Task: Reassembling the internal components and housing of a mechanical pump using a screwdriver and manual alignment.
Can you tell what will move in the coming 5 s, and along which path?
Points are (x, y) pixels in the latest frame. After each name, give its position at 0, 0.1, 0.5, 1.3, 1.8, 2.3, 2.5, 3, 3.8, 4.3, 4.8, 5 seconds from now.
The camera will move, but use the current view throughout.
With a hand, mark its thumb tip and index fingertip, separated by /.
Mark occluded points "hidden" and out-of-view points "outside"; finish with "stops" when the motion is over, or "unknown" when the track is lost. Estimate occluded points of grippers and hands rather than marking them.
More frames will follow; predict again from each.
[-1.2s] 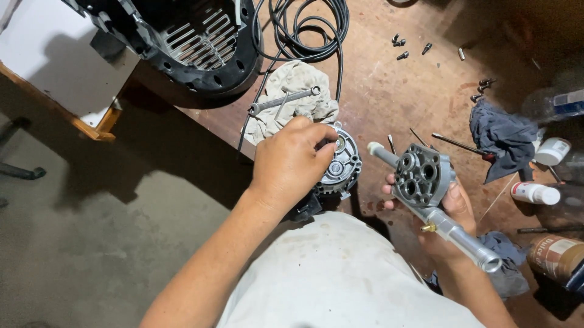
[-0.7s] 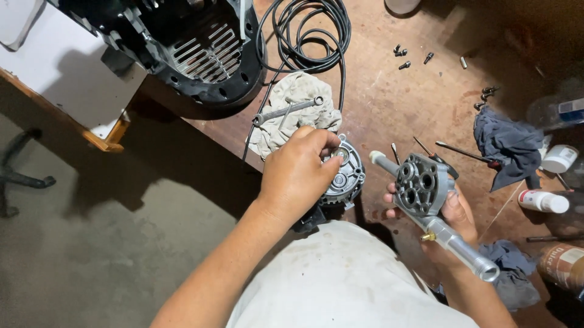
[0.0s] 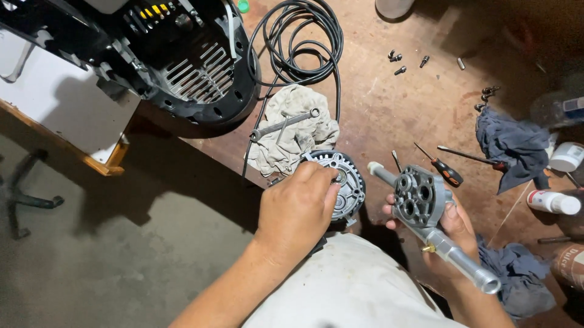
silver pump head with pipes: (420, 203) (424, 205) (443, 208) (398, 211) (398, 208) (400, 207) (401, 208) (400, 209) (399, 209) (399, 210) (399, 211) (405, 212)
small black and orange screwdriver: (440, 166) (440, 166) (440, 166) (440, 166) (440, 166) (439, 159) (446, 195) (432, 224) (416, 220) (413, 221) (423, 229) (428, 228)
left hand: (337, 187)/(334, 174) (341, 186)/(338, 171) (432, 205)/(428, 176) (397, 207)/(393, 195) (401, 202)/(396, 190) (402, 205)/(399, 191) (403, 205)/(398, 192) (402, 205)/(397, 193) (400, 206)/(396, 195) (400, 207)/(397, 195) (405, 207)/(397, 195) (414, 204)/(406, 200)
right hand: (448, 207)/(414, 182) (457, 206)/(409, 185) (488, 208)/(444, 189) (409, 216)/(398, 209) (407, 216)/(408, 215) (440, 173)/(447, 158) (444, 204)/(449, 194) (429, 226)/(429, 222) (420, 218)/(418, 231) (415, 220)/(416, 232) (430, 221)/(428, 228) (438, 216)/(434, 225)

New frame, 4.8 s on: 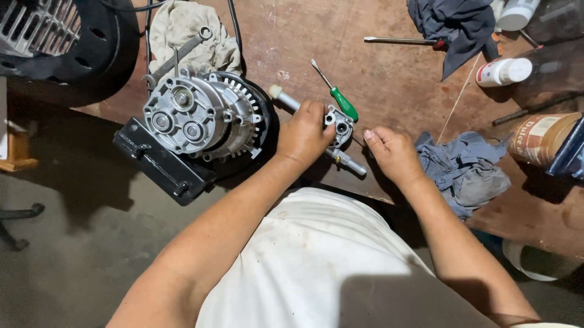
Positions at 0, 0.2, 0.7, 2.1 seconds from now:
small black and orange screwdriver: (361, 145) (366, 142) (372, 129) (374, 126)
left hand: (334, 125)/(323, 113) (336, 118)/(331, 116) (163, 133)/(167, 113) (192, 113)/(175, 97)
right hand: (368, 133)/(368, 143) (375, 126)/(375, 137) (376, 119)/(370, 133) (379, 116)/(372, 131)

